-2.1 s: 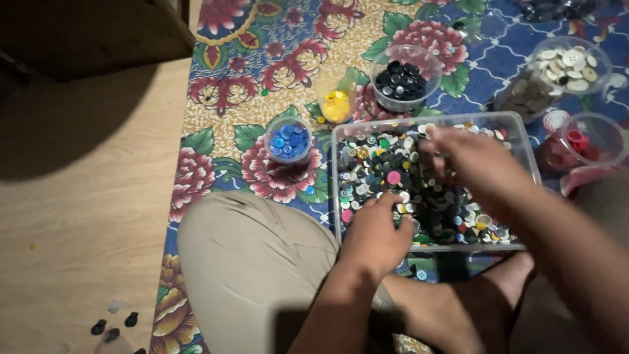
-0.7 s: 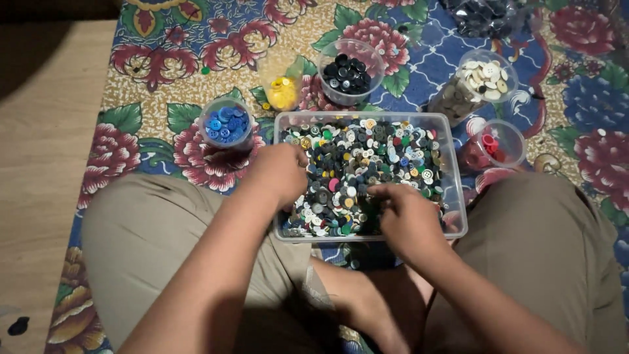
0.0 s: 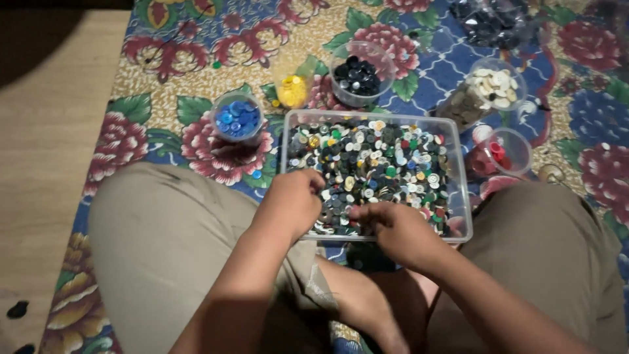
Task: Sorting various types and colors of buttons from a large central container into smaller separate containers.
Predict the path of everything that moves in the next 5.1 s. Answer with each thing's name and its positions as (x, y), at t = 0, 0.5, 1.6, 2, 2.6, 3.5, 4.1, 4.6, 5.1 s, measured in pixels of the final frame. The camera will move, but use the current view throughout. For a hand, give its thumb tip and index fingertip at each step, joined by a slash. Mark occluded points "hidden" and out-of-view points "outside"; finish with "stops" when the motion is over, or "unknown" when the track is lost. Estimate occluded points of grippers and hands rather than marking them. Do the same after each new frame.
left hand: (307, 197)/(322, 188) (299, 190)/(309, 174) (324, 166)/(317, 150) (329, 164)/(325, 155) (334, 158)/(337, 158) (356, 208)/(358, 201) (345, 229)/(341, 209) (336, 216)/(335, 199) (330, 212)/(330, 189)
right hand: (377, 229)/(352, 219) (352, 208)/(359, 193) (394, 216)/(384, 208) (398, 217)/(390, 209) (388, 212)/(379, 201) (394, 86)/(389, 98) (365, 197)/(356, 182) (417, 197)/(403, 205) (400, 171)/(402, 168)

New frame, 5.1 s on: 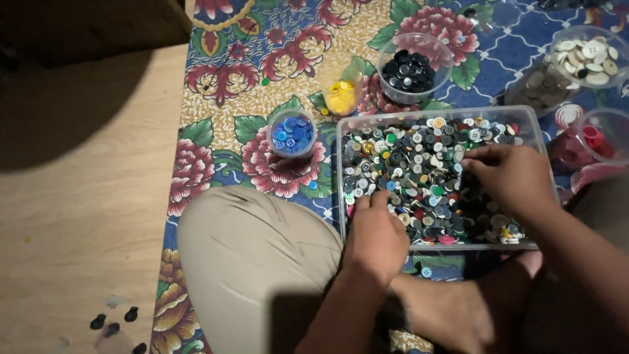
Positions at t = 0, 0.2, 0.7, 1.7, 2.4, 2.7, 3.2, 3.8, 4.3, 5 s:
small yellow buttons: hidden hidden hidden hidden hidden hidden (421, 188) (450, 200) (485, 181) (489, 172)
dark navy button: hidden (466, 178) (488, 174) hidden hidden hidden hidden hidden hidden hidden
left hand: (389, 219)/(388, 194) (390, 220)/(387, 194) (388, 221)/(386, 195) (390, 228)/(395, 209) (388, 226)/(392, 211) (392, 225)/(392, 203) (400, 218)/(391, 172) (396, 217)/(406, 205) (411, 210)/(413, 190) (401, 204)/(401, 186)
right hand: (472, 166)/(474, 161) (476, 188)/(474, 181) (505, 181)/(492, 178) (439, 214)/(440, 199) (449, 194)/(455, 186) (446, 192)/(445, 187) (437, 206)/(414, 185) (448, 211)/(438, 194) (494, 196)/(495, 181) (496, 181)/(500, 177)

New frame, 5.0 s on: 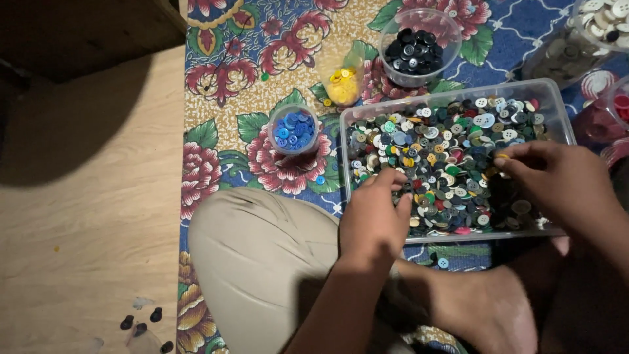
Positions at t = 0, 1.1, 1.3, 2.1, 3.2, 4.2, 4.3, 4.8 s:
small yellow buttons: (501, 157) (485, 172) (479, 175) (493, 162) (484, 174) (428, 194) (432, 192) (488, 175)
left hand: (402, 201)/(401, 182) (398, 168)/(402, 175) (396, 170)/(398, 172) (415, 168)/(415, 155) (423, 164)/(426, 165) (403, 205)/(409, 193) (406, 208)/(413, 197) (395, 208)/(398, 206)
right hand: (508, 167)/(514, 162) (500, 186)/(500, 170) (492, 182)/(492, 174) (502, 170)/(494, 166) (497, 173)/(477, 159) (434, 204)/(436, 196) (436, 206)/(440, 198) (498, 178)/(489, 179)

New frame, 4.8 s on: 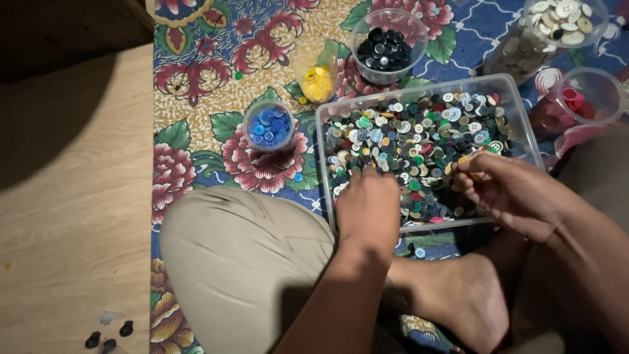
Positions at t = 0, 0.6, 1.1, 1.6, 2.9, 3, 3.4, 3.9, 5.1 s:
small yellow buttons: (462, 161) (386, 135) (311, 86) hidden hidden hidden hidden hidden hidden
left hand: (377, 196)/(379, 195) (383, 219)/(378, 204) (398, 226)/(390, 195) (381, 219)/(379, 196) (403, 201)/(398, 181) (397, 189)/(396, 172) (390, 178)/(378, 148) (398, 184)/(382, 156) (401, 193)/(406, 172)
right hand: (471, 164)/(463, 165) (394, 118)/(374, 113) (355, 45)/(331, 54) (398, 186)/(407, 153) (412, 191)/(400, 168) (437, 180)/(414, 164) (444, 167)/(437, 135) (412, 190)/(388, 164) (470, 188)/(429, 164)

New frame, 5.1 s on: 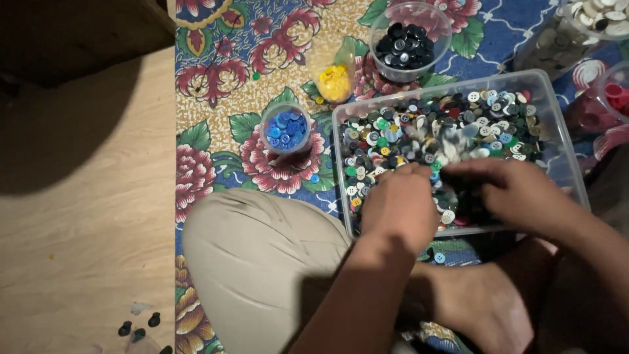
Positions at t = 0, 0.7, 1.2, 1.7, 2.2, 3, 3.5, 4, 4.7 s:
left hand: (417, 204)/(424, 181) (402, 206)/(409, 186) (396, 212)/(402, 186) (402, 214)/(408, 190) (390, 171)/(394, 135) (413, 197)/(412, 178) (413, 196)/(402, 190) (389, 208)/(393, 193) (419, 211)/(415, 208)
right hand: (495, 199)/(450, 171) (497, 180)/(480, 161) (480, 169)/(481, 158) (444, 185)/(426, 154) (456, 139)/(429, 107) (519, 177)/(485, 164) (496, 176)/(487, 159) (505, 193)/(493, 174) (476, 161)/(468, 162)

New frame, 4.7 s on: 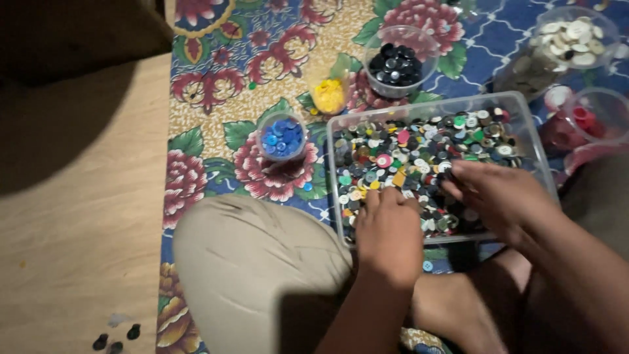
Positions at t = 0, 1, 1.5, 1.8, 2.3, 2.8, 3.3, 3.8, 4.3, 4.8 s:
small black button: hidden hidden hidden hidden hidden (429, 181) (441, 177) (424, 216) hidden hidden
left hand: (411, 215)/(407, 212) (411, 177)/(410, 158) (402, 128)/(398, 126) (392, 137)/(392, 139) (403, 160)/(401, 160) (419, 189)/(418, 186) (407, 182)/(394, 163) (402, 221)/(404, 209) (417, 221)/(410, 203) (408, 222)/(402, 202)
right hand: (463, 169)/(455, 171) (477, 181)/(448, 172) (445, 193)/(429, 195) (444, 190)/(429, 193) (435, 206)/(405, 192) (449, 182)/(435, 161) (454, 186)/(444, 175) (429, 222)/(427, 216) (443, 117)/(430, 124) (490, 192)/(486, 152)

